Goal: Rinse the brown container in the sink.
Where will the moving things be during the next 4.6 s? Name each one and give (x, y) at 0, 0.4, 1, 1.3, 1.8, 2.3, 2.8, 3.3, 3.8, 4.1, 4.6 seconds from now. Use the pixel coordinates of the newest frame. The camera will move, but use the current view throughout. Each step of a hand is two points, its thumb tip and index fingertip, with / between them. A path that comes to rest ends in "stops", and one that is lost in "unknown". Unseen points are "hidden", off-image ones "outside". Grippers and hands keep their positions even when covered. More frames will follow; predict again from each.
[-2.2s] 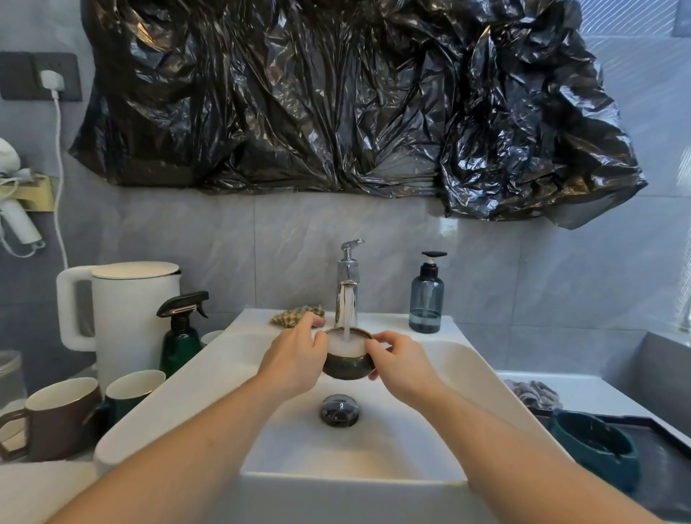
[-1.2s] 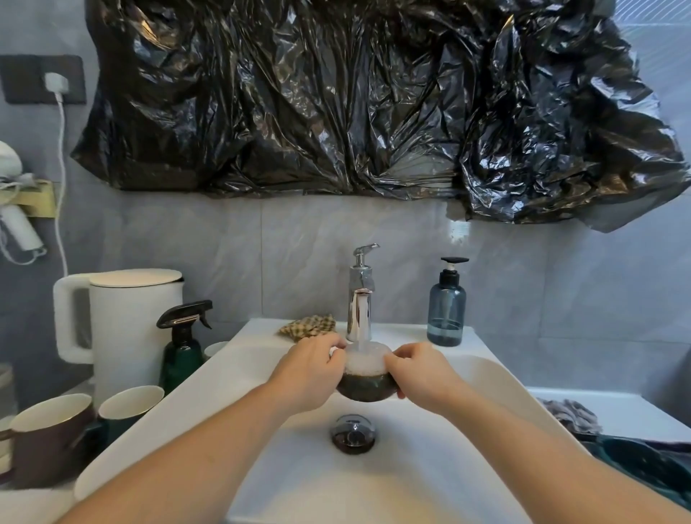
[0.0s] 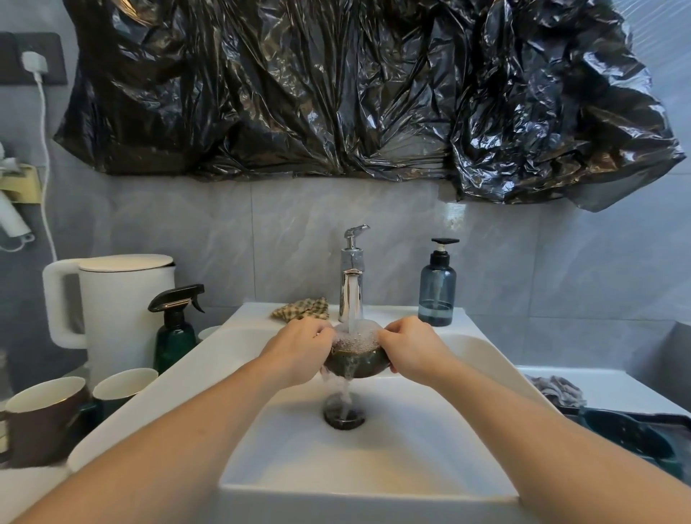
small brown ceramic bowl: (356, 352) (358, 352) (354, 346) (351, 348) (356, 351) (352, 348) (352, 342) (347, 339) (354, 351) (355, 355) (355, 358)
left hand: (325, 331)/(322, 355) (318, 329)/(333, 347) (332, 325)/(334, 340) (334, 318)/(338, 321) (345, 324)/(344, 316) (333, 332)/(338, 325) (337, 328)/(336, 322) (332, 329)/(331, 324) (330, 317)/(332, 350) (331, 326)/(324, 364) (326, 334)/(322, 371)
right hand: (382, 331)/(380, 357) (381, 328)/(377, 340) (377, 323)/(359, 314) (370, 338)/(366, 327) (363, 363)/(374, 335) (361, 357)/(371, 329) (364, 332)/(367, 313) (372, 332)/(365, 325) (376, 336)/(372, 361) (377, 337)/(378, 370) (374, 337)/(373, 359)

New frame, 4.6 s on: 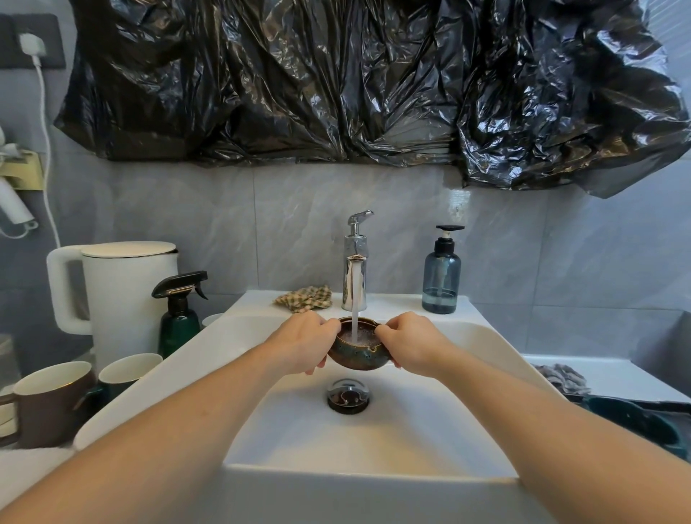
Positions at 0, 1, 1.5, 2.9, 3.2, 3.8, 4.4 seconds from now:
small brown ceramic bowl: (358, 345) (361, 351) (362, 353) (355, 355) (355, 357) (351, 366) (354, 368)
left hand: (330, 320)/(325, 357) (333, 328)/(326, 359) (334, 330)/(326, 362) (332, 337)/(325, 360) (330, 342)/(325, 366) (321, 352)/(321, 368) (357, 361)/(328, 364)
right hand: (378, 324)/(377, 346) (379, 330)/(384, 355) (382, 332)/(387, 364) (374, 335)/(378, 350) (369, 332)/(372, 349) (370, 346)/(370, 360) (363, 355)/(367, 349)

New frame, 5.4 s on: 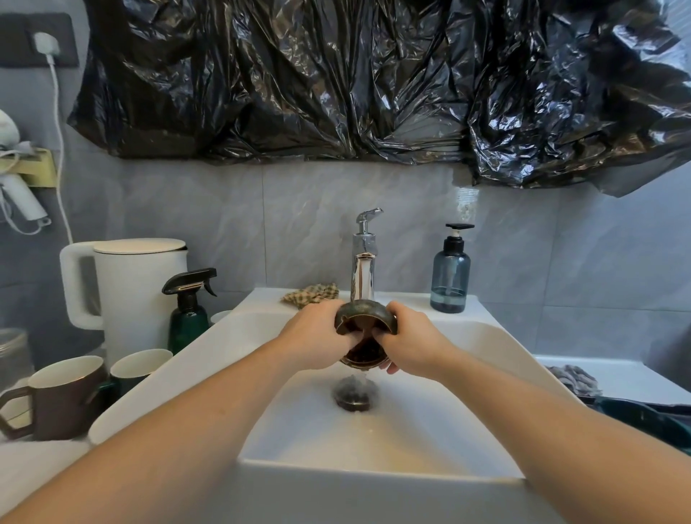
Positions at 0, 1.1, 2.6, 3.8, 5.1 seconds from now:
left hand: (362, 331)/(358, 327) (356, 311)/(354, 317) (339, 317)/(346, 326) (345, 310)/(342, 330) (341, 320)/(340, 345)
right hand: (376, 328)/(375, 323) (373, 328)/(368, 320) (378, 314)/(371, 320) (390, 313)/(383, 329) (388, 318)/(381, 334)

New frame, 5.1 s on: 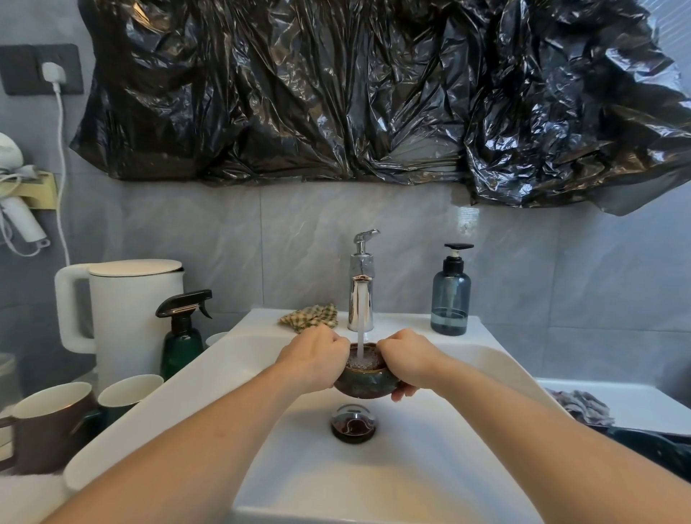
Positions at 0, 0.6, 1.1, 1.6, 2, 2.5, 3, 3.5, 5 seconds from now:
small brown ceramic bowl: (366, 372) (367, 378) (366, 383) (366, 387) (366, 388) (359, 394) (355, 401) (355, 393) (359, 363)
left hand: (338, 343)/(336, 370) (344, 347)/(342, 379) (349, 354)/(339, 380) (346, 361)/(345, 380) (337, 373)/(342, 385) (331, 376)/(326, 387) (328, 376)/(320, 386) (336, 362)/(334, 377) (355, 354)/(344, 345)
right hand: (387, 342)/(380, 358) (386, 347)/(382, 364) (385, 349)/(383, 367) (380, 349)/(377, 365) (388, 361)/(375, 363) (384, 369)/(369, 368) (377, 381)/(360, 365) (374, 373)/(358, 360) (372, 357)/(367, 346)

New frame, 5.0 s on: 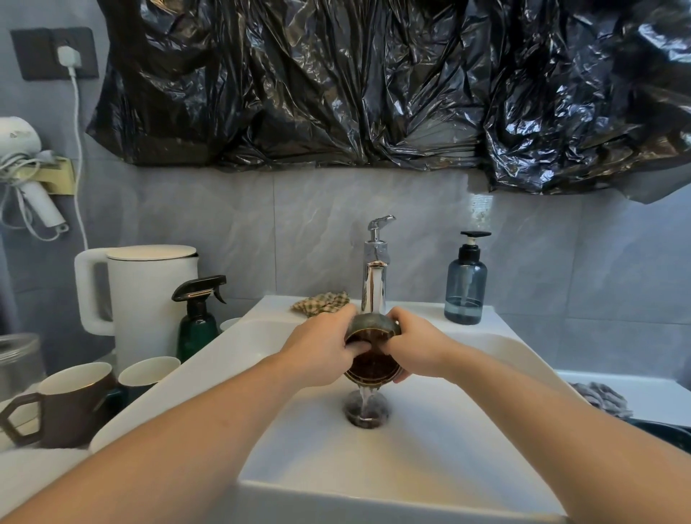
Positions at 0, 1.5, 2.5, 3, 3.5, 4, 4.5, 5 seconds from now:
small brown ceramic bowl: (373, 349) (373, 334) (373, 351) (374, 354) (371, 359) (372, 357) (367, 353) (374, 354)
left hand: (369, 341)/(358, 331) (360, 337)/(362, 319) (362, 325)/(362, 326) (360, 322)/(357, 336) (349, 333)/(357, 336) (348, 336)/(356, 338) (355, 321)/(359, 326) (366, 348)/(362, 332)
right hand: (386, 344)/(380, 332) (377, 340)/(373, 327) (390, 327)/(381, 332) (380, 327)/(377, 326) (379, 331)/(374, 319) (385, 337)/(378, 337) (384, 338)/(379, 342) (386, 336)/(382, 343)

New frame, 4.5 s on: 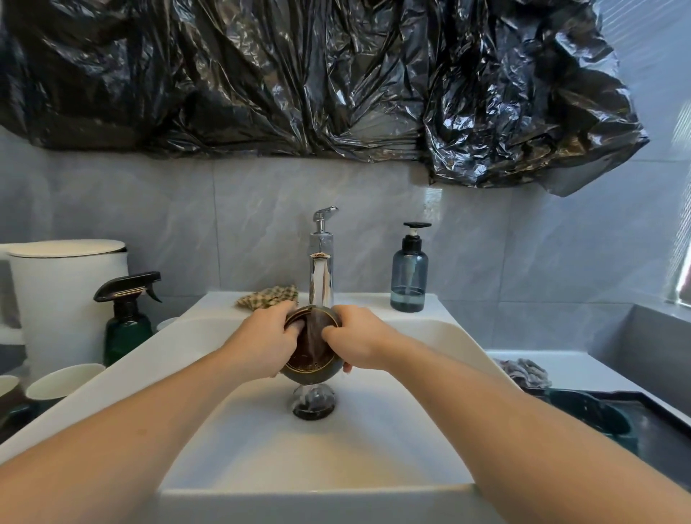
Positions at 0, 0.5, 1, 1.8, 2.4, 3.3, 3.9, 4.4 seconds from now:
small brown ceramic bowl: (312, 346) (320, 346) (317, 336) (330, 347) (332, 354) (320, 352) (318, 344) (320, 380)
left hand: (300, 314)/(304, 319) (311, 341)/(307, 325) (297, 308)/(305, 316) (293, 341)/(304, 349) (289, 342)/(302, 355) (280, 334)/(285, 351) (297, 328)/(294, 341) (288, 352)/(287, 381)
right hand: (328, 330)/(324, 334) (331, 328)/(327, 334) (321, 295)/(324, 296) (363, 270)/(358, 254) (318, 221)/(322, 199) (327, 223)/(323, 209) (339, 333)/(336, 341) (343, 349)/(338, 359)

